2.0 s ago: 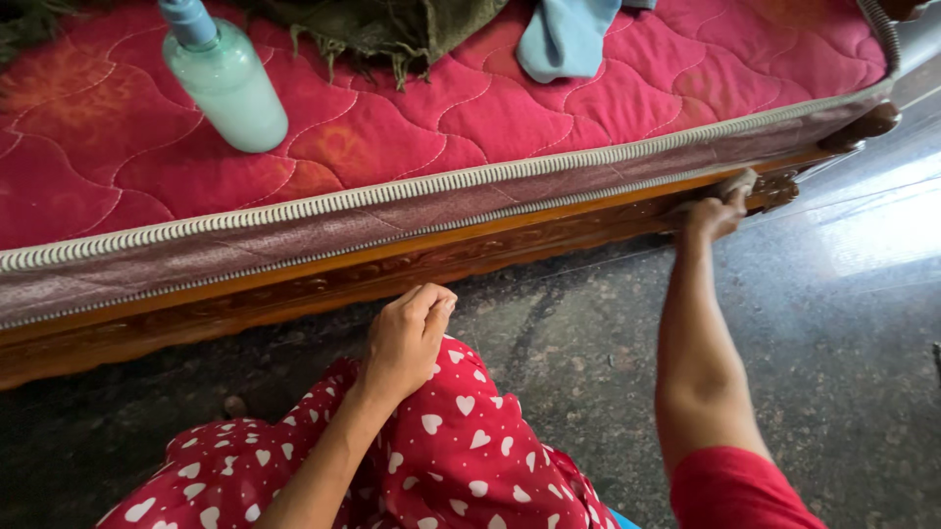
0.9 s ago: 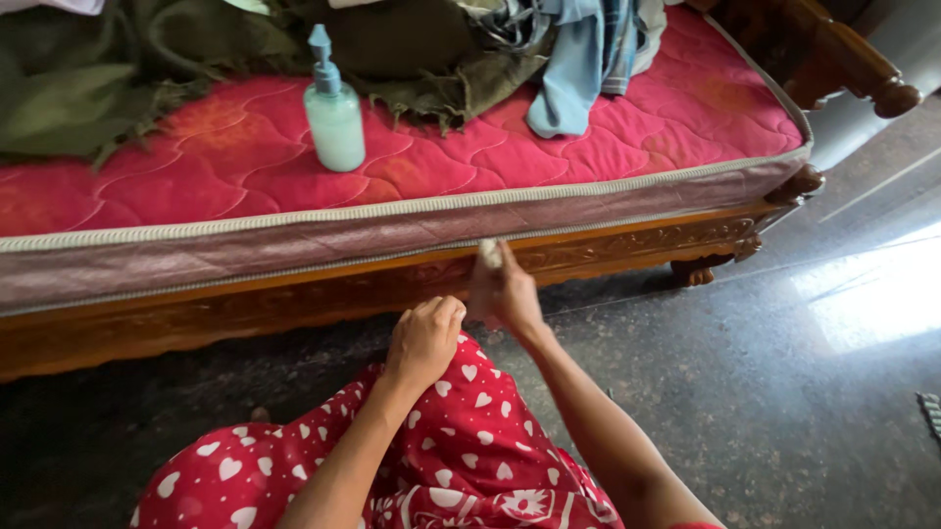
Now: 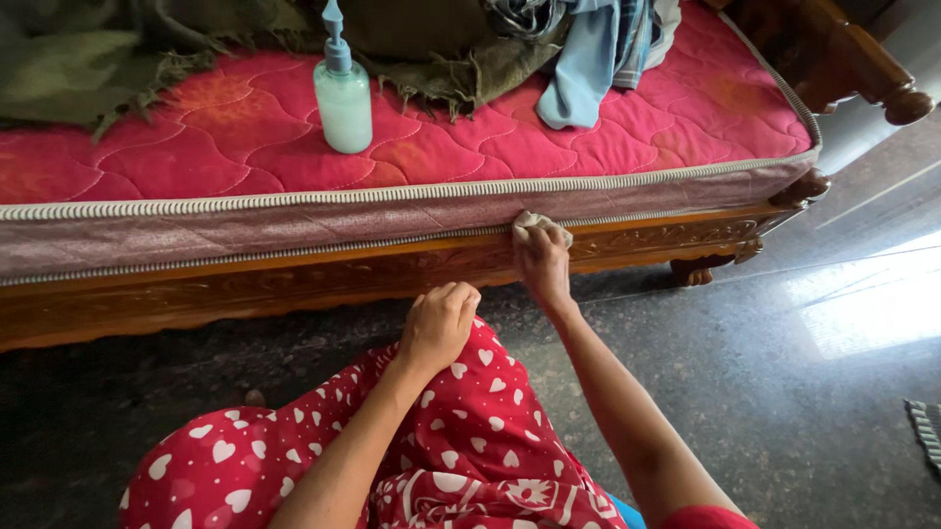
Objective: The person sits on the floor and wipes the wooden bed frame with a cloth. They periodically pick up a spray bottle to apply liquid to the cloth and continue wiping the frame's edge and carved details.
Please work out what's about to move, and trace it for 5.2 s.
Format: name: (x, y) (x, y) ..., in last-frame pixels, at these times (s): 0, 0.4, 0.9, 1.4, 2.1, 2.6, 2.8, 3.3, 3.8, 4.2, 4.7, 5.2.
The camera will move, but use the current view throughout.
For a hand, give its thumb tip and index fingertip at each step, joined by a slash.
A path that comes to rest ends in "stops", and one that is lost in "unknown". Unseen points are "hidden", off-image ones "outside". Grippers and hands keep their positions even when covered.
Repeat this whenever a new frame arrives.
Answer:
small beige cleaning cloth: (538, 228) (594, 214) (446, 237) (532, 231) (395, 255) (501, 244) (491, 249) (438, 278) (431, 276) (434, 273) (424, 276) (418, 270)
left hand: (473, 295)/(470, 300) (447, 294)/(444, 296) (440, 277)/(433, 277) (214, 217)/(232, 212) (251, 211)/(266, 209) (257, 220)/(271, 218) (275, 227)/(287, 225) (280, 245)/(287, 241) (259, 248)/(270, 242) (284, 241)/(294, 237) (309, 233)/(318, 230) (292, 234)/(300, 230)
right hand: (520, 238)/(525, 229) (583, 216)/(587, 209) (434, 265)/(425, 242) (528, 244)/(536, 224) (355, 254)/(342, 240) (474, 267)/(481, 241) (476, 264)/(488, 244) (435, 280)/(441, 269) (447, 261)/(452, 259) (432, 274)/(435, 256) (422, 270)/(425, 257) (419, 285)/(416, 260)

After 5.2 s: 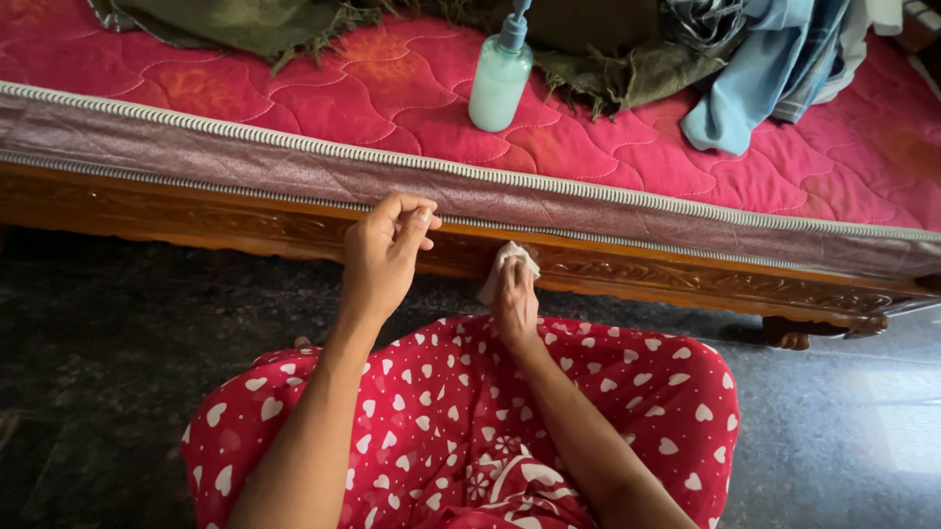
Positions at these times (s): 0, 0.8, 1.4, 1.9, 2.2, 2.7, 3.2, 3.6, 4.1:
small beige cleaning cloth: (509, 267) (481, 273) (478, 264) (445, 266) (436, 270) (424, 281) (465, 300) (318, 285) (368, 240)
left hand: (425, 209)/(431, 207) (404, 210)/(411, 206) (403, 220)/(408, 216) (398, 218)/(405, 213) (398, 218)/(403, 213) (391, 223)/(394, 218) (448, 295)/(458, 291) (337, 285)/(331, 282) (400, 241)/(389, 230)
right hand: (506, 283)/(510, 257) (492, 261)/(494, 257) (467, 281)/(467, 258) (469, 254)/(467, 250) (448, 256)/(451, 256) (448, 270)/(441, 258) (493, 282)/(475, 266) (506, 186)/(505, 158) (473, 185)/(476, 134)

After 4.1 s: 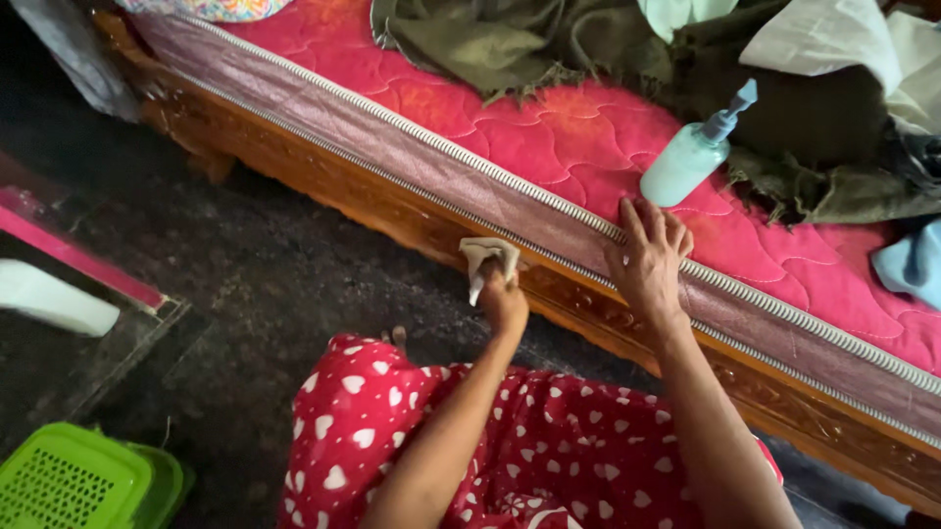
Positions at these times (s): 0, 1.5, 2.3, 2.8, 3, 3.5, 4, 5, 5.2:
small beige cleaning cloth: (488, 262) (550, 295) (535, 299) (539, 292) (568, 312) (558, 306) (496, 275) (464, 252) (455, 246)
left hand: (515, 273)/(509, 260) (570, 314)/(561, 294) (542, 300)/(536, 289) (554, 317)/(557, 297) (574, 335)/(579, 314) (564, 321)/(562, 303) (497, 273)/(500, 262) (471, 259)/(458, 235) (475, 267)/(468, 244)
right hand: (603, 245)/(624, 201) (595, 241)/(614, 197) (592, 239)/(609, 194) (594, 238)/(608, 193) (593, 237)/(607, 193) stops

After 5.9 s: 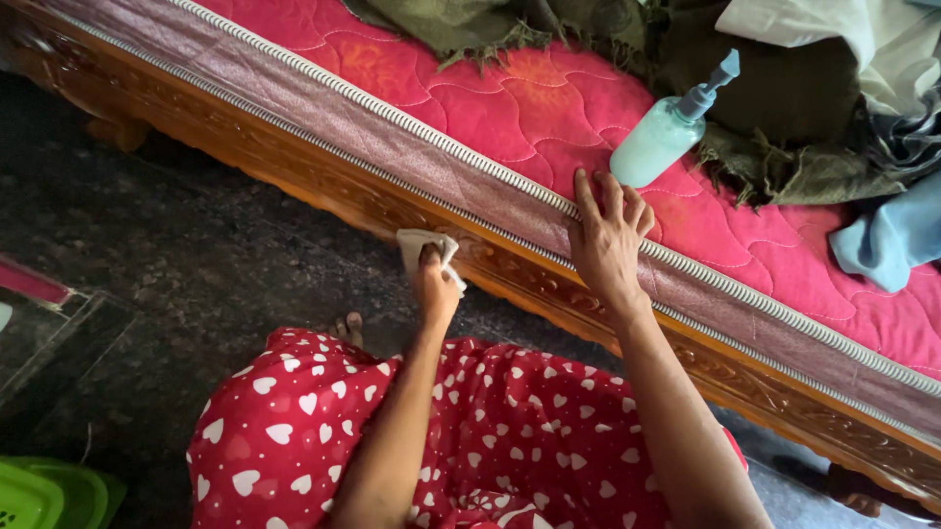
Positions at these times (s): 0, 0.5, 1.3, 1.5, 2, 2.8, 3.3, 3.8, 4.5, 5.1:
small beige cleaning cloth: (428, 254) (401, 226) (348, 214) (423, 251) (563, 344) (604, 315) outside (708, 391) (733, 398) (806, 434)
left hand: (440, 269)/(434, 242) (406, 237)/(394, 206) (365, 221)/(355, 199) (443, 261)/(439, 248) (554, 341)/(558, 341) (583, 317)/(593, 300) (648, 298)/(650, 286) (661, 312)/(665, 296) (681, 385)/(684, 364) (681, 419)/(674, 407)
right hand: (568, 220)/(579, 173) (568, 222)/(576, 173) (566, 221)/(573, 172) (571, 222)/(575, 174) (616, 248)/(614, 220) (633, 337)/(625, 314) outside (691, 392)/(729, 391) (728, 400)/(763, 405) (789, 435)/(837, 436)

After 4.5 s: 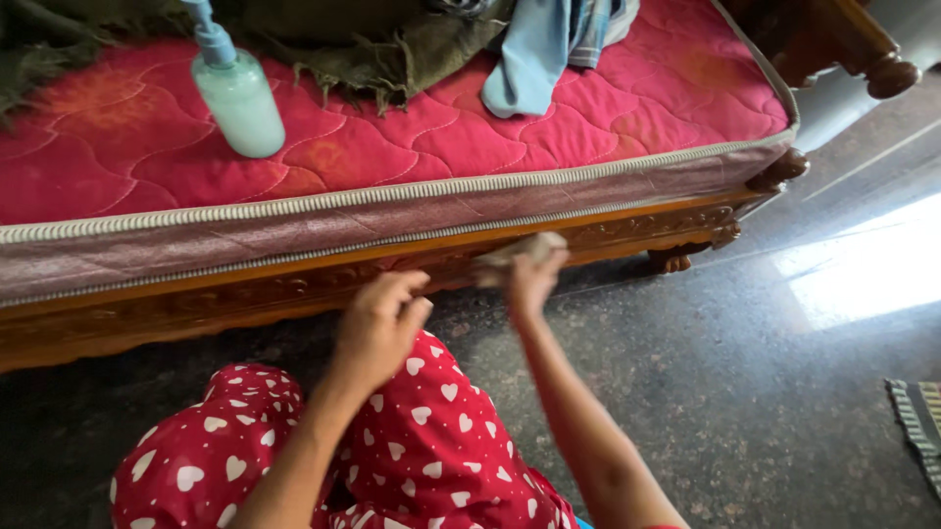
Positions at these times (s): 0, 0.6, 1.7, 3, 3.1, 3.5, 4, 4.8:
small beige cleaning cloth: (526, 256) (579, 248) (604, 225) (747, 214) (746, 219) (612, 257) (728, 219) (703, 204)
left hand: (429, 303)/(424, 282) (453, 326)/(450, 317) (502, 223)/(506, 171) (510, 206)/(515, 139) stops
right hand: (524, 260)/(548, 245) (570, 257)/(596, 235) (586, 238)/(607, 213) (748, 211)/(754, 208) (740, 225)/(743, 211) (598, 273)/(615, 259) (716, 234)/(715, 217) (693, 225)/(701, 200)

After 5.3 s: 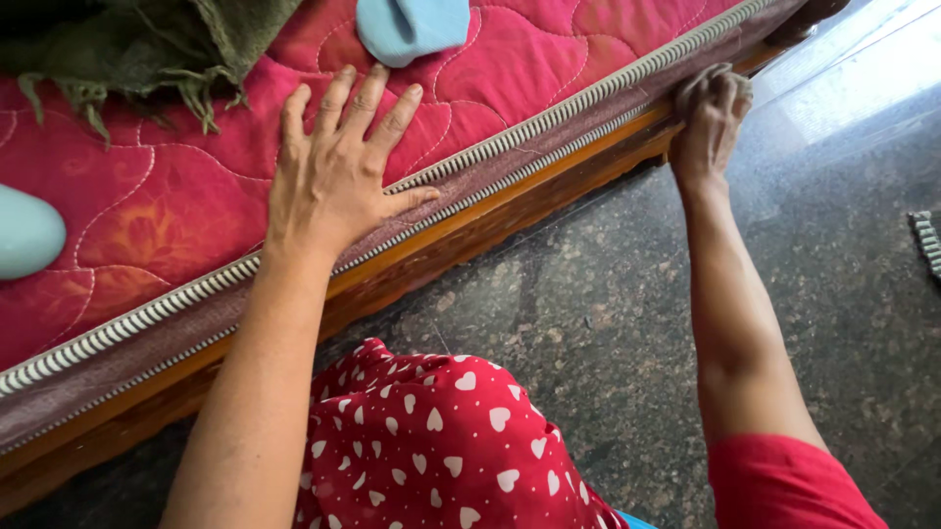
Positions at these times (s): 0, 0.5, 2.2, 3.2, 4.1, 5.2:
small beige cleaning cloth: (712, 87) (622, 138) (649, 152) (658, 150) (509, 224) (490, 231)
left hand: (442, 202)/(414, 86) (431, 204)/(401, 88) (438, 202)/(410, 89) (440, 196)/(399, 75) (436, 198)/(392, 76) (434, 202)/(385, 80)
right hand: (697, 118)/(701, 80) (611, 163)/(609, 131) (637, 169)/(649, 143) (668, 167)/(657, 156) (502, 242)/(529, 209) (480, 238)/(500, 219)

